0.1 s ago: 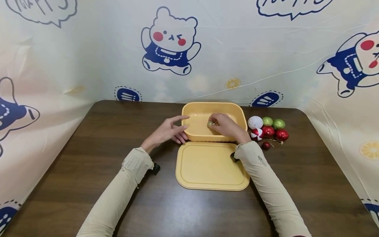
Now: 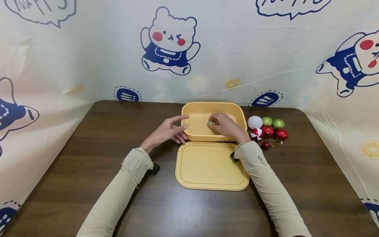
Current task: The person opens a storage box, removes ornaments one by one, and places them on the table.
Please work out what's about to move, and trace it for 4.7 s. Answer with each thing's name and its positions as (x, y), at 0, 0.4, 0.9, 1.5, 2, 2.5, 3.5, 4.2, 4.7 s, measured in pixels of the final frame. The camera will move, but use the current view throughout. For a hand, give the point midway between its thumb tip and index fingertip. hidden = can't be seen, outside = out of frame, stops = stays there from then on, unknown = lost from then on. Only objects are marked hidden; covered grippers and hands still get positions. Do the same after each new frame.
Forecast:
small gold glitter ball ornament: (211, 123) (211, 123) (211, 118) (215, 123) (228, 123) (242, 127) (263, 135) (276, 140) (277, 142)
right hand: (203, 124) (204, 123) (204, 119) (209, 124) (221, 125) (236, 128) (257, 136) (269, 139) (271, 142)

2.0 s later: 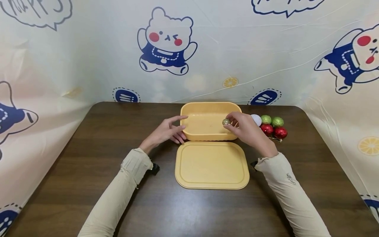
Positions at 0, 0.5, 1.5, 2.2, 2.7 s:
small gold glitter ball ornament: (226, 122) (241, 126) (262, 134) (274, 138) (275, 141)
right hand: (220, 124) (235, 127) (255, 134) (268, 138) (270, 141)

